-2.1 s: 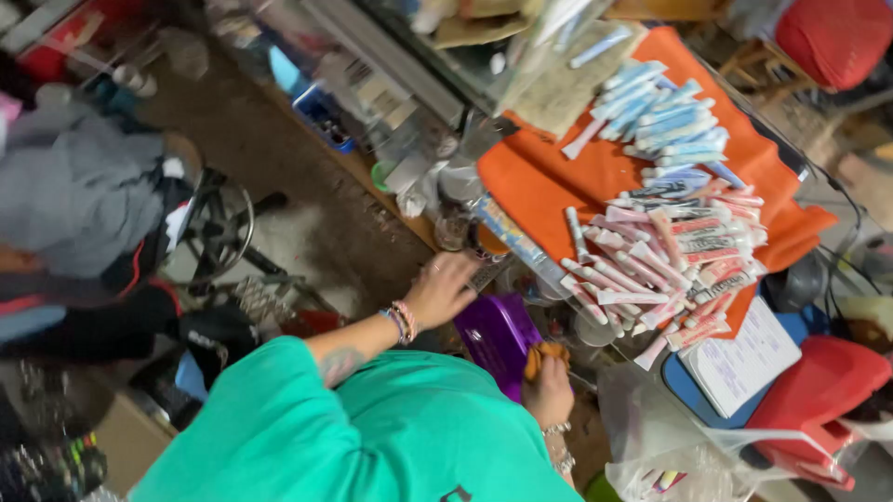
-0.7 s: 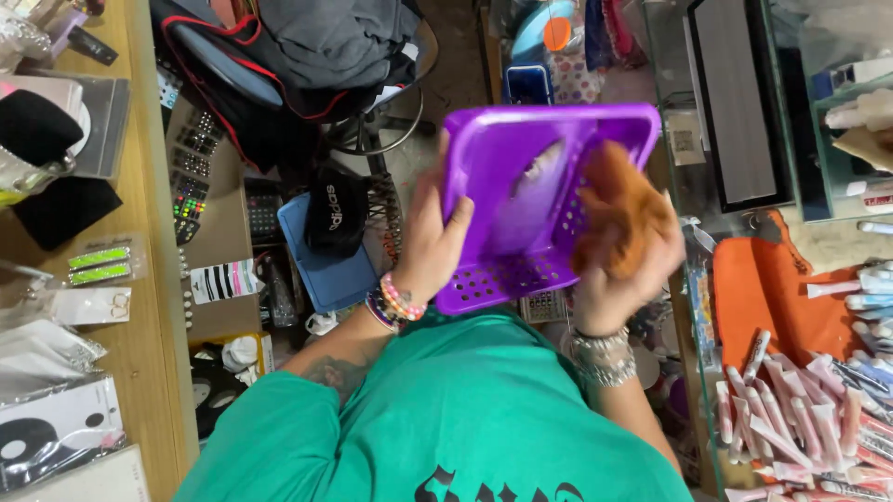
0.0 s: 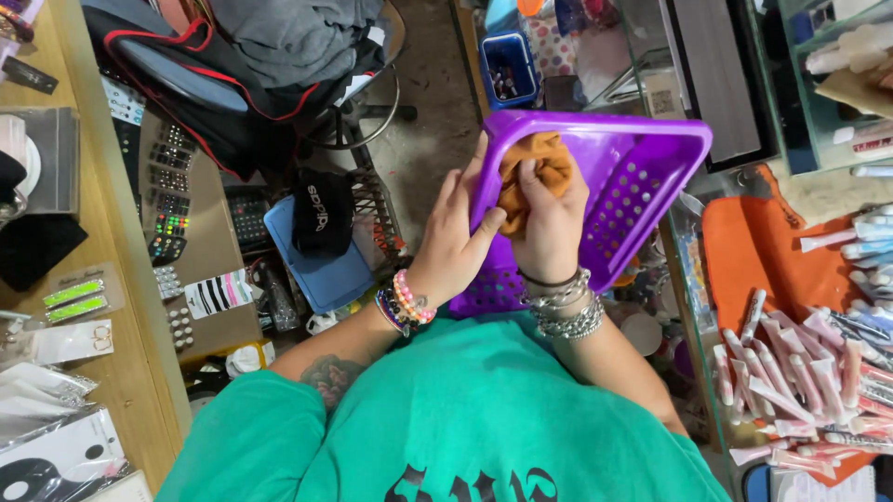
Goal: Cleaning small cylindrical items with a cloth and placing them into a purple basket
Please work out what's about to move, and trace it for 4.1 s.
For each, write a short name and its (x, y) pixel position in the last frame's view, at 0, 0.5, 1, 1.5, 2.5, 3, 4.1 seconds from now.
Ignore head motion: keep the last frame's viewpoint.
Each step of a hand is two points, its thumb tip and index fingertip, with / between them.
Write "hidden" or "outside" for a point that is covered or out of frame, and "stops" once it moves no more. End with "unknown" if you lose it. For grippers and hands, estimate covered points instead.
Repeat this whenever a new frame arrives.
purple plastic basket: (586, 212) (496, 172) (494, 216) (475, 198) (491, 36) (518, 17) (498, 113)
orange cleaning cloth: (533, 174) (608, 114) (453, 127) (551, 122) (500, 110) (502, 131) (600, 121)
left hand: (508, 207)/(485, 134) (424, 141)/(410, 121) (463, 189)/(453, 141) (445, 193)/(421, 137) (465, 139)/(369, 83) (480, 170)/(467, 141) (449, 233)/(433, 198)
right hand: (529, 151)/(526, 151) (594, 140)/(576, 166) (441, 125)/(436, 106) (523, 131)/(533, 113) (476, 117)/(475, 116) (478, 132)/(478, 129) (577, 120)/(579, 114)

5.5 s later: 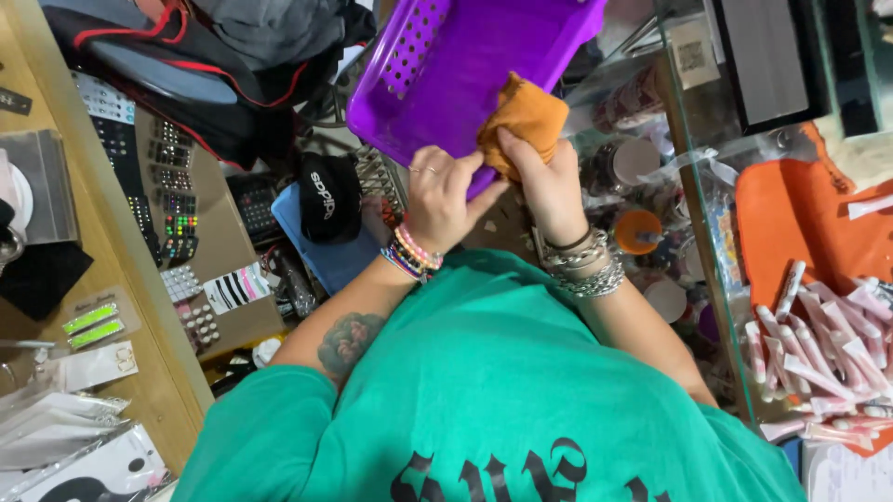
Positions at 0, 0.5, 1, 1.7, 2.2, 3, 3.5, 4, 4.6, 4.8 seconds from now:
purple plastic basket: (467, 70) (488, 110) (551, 101) (472, 72) (472, 83) (485, 133) (470, 125) (541, 141) (576, 141) (557, 120)
orange cleaning cloth: (523, 125) (533, 83) (473, 143) (536, 113) outside (606, 70) (630, 109) (501, 104) (507, 130) (538, 142)
left hand: (507, 191)/(481, 157) (438, 117)/(428, 111) (418, 98)/(429, 81) (335, 92)/(351, 84) (336, 126)/(355, 125) (392, 272)/(393, 225) (379, 158)/(357, 119) (433, 146)/(409, 105) (498, 172)/(458, 109) (523, 192)/(481, 109)
right hand: (503, 135)/(505, 156) (498, 128)/(505, 90) (466, 210)/(434, 198) (488, 200)/(496, 140) outside (623, 59)/(588, 57) (604, 116)/(624, 88) (476, 136)/(484, 89) (509, 164)/(506, 109) (495, 164)/(515, 104)

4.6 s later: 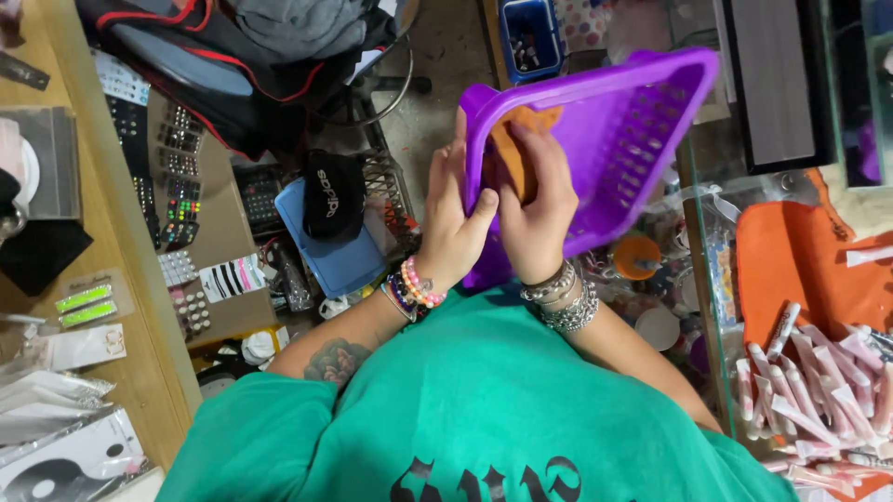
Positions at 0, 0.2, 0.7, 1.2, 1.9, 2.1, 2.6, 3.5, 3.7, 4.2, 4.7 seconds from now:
purple plastic basket: (583, 165) (566, 142) (535, 144) (508, 114) (490, 104) (513, 140) (517, 154) (501, 172) (503, 169) (486, 172) (491, 170)
orange cleaning cloth: (516, 146) (546, 161) (528, 224) (528, 184) (646, 31) (484, 6) (486, 28) (489, 54) (501, 53) (531, 85) (512, 66)
left hand: (503, 187)/(469, 122) (526, 210)/(492, 124) (524, 217)/(519, 151) (502, 171)/(490, 105) (387, 83)/(387, 51) (436, 97)/(438, 53) (470, 114)/(464, 62) (478, 126)/(471, 81) (488, 124)/(481, 76) (477, 129)/(473, 83) (480, 127)/(474, 66)
right hand: (515, 180)/(516, 126) (501, 178)/(526, 122) (535, 166)/(534, 142) (527, 158)/(525, 134) (653, 47)/(743, 13) (483, 111)/outside (478, 14)/outside (498, 68)/(492, 13) (503, 60)/(511, 25) (500, 90)/(537, 63) (473, 94)/(524, 21)

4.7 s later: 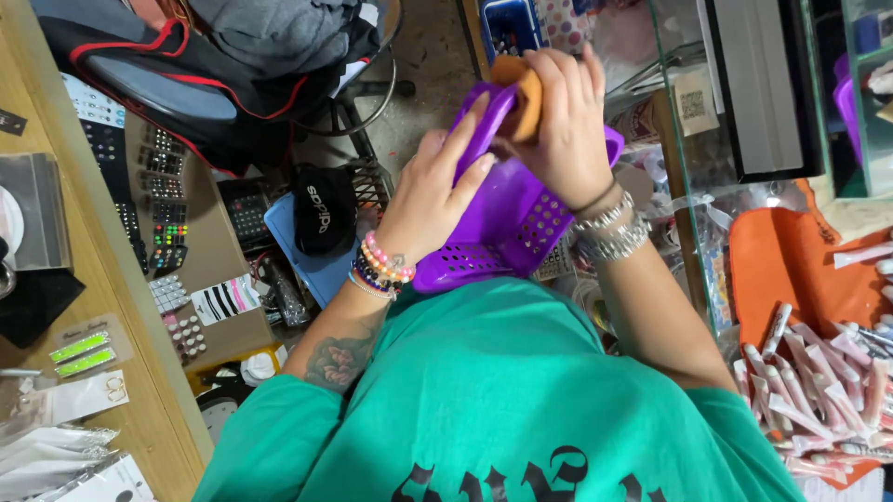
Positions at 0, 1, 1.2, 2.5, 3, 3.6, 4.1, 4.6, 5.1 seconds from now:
purple plastic basket: (502, 202) (507, 136) (517, 89) (541, 73) (589, 77) (488, 81) (463, 72) (523, 60) (415, 37)
orange cleaning cloth: (518, 98) (556, 152) (570, 124) (631, 58) (634, 89) (592, 122) (641, 101) (543, 112) (465, 120)
left hand: (490, 161)/(481, 101) (450, 126)/(427, 58) (449, 121)/(404, 42) (477, 209)/(413, 136) (548, 196)/(525, 119) (391, 117)/(354, 47) (334, 144)/(294, 103) (451, 166)/(401, 118) (344, 103)/(292, 72)
right hand: (479, 125)/(529, 55) (542, 158)/(548, 156) (554, 128)/(541, 132) (581, 62)/(664, 28) (587, 80)/(634, 69) (562, 136)/(586, 96) (653, 86)/(642, 67) (460, 107)/(474, 94) (454, 123)/(464, 109)

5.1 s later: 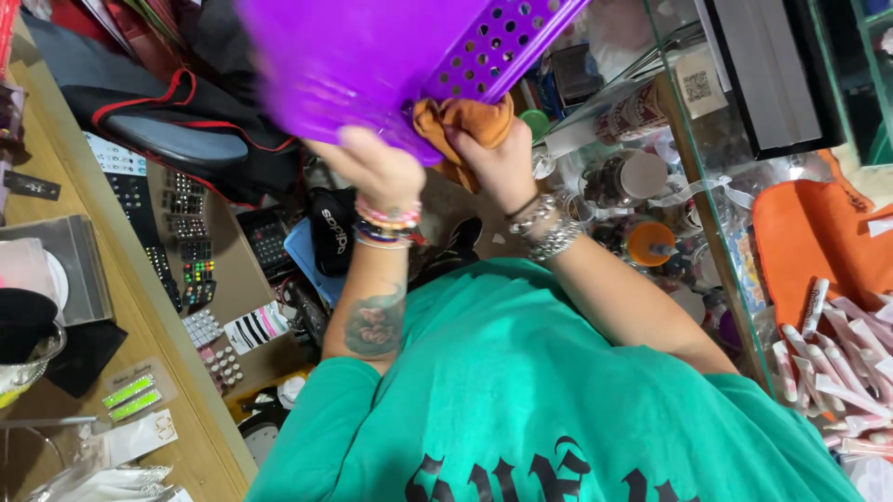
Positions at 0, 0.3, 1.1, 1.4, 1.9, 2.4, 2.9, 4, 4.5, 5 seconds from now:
purple plastic basket: (405, 56) (379, 59) (387, 66) (364, 57) (473, 35) (495, 44) (524, 63) (487, 86) (497, 81) (590, 106)
orange cleaning cloth: (463, 128) (516, 104) (501, 121) (478, 164) (521, 118) (598, 80) (575, 141) (506, 132) (512, 127) (521, 189)
left hand: (343, 129)/(291, 106) (266, 117)/(227, 86) (312, 163)/(255, 138) (296, 145)/(250, 138) (321, 128)/(259, 88) (458, 152)/(463, 148) (466, 181)/(446, 154) (443, 155)/(390, 101) (461, 157)/(394, 94) (521, 167)/(475, 108)
right hand: (452, 133)/(461, 118) (505, 104)/(508, 89) (485, 132)/(485, 114) (475, 175)/(477, 148) (507, 107)/(508, 89) (576, 66)/(591, 68) (554, 160)/(560, 136) (515, 152)/(497, 129) (499, 115)/(498, 112) (517, 169)/(502, 156)

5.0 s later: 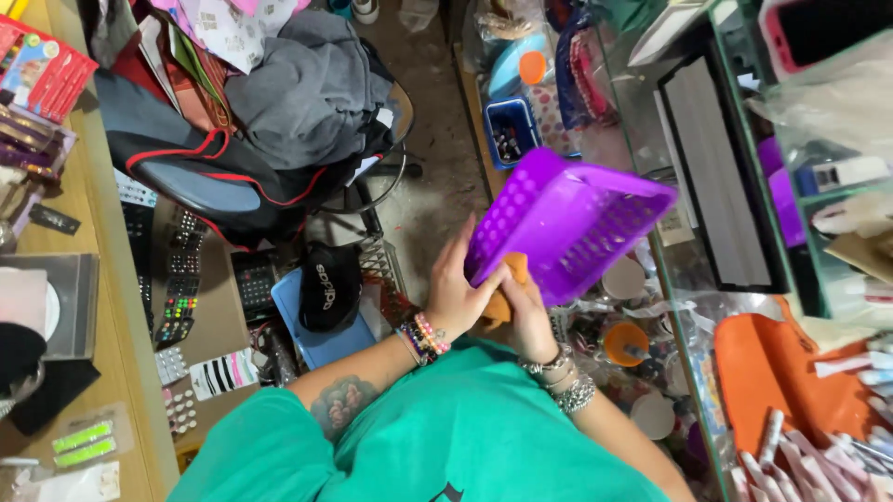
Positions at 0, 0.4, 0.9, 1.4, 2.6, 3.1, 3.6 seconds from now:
purple plastic basket: (572, 226) (532, 301) (522, 370) (536, 325) (511, 307) (480, 331) (459, 309)
orange cleaning cloth: (505, 286) (529, 316) (465, 368) (473, 311) (491, 294) (495, 234) (532, 239)
left hand: (506, 269)/(472, 213) (493, 351)/(450, 292) (452, 398)/(430, 353) (456, 356)/(434, 305) (456, 329)/(428, 272) (433, 358)/(415, 304) (417, 355)/(367, 299)
right hand: (503, 268)/(491, 253) (554, 288)/(526, 280) (448, 377)/(451, 373) (464, 335)/(457, 326) (475, 336)/(440, 339) (485, 243)/(476, 220) (504, 262)/(515, 225)

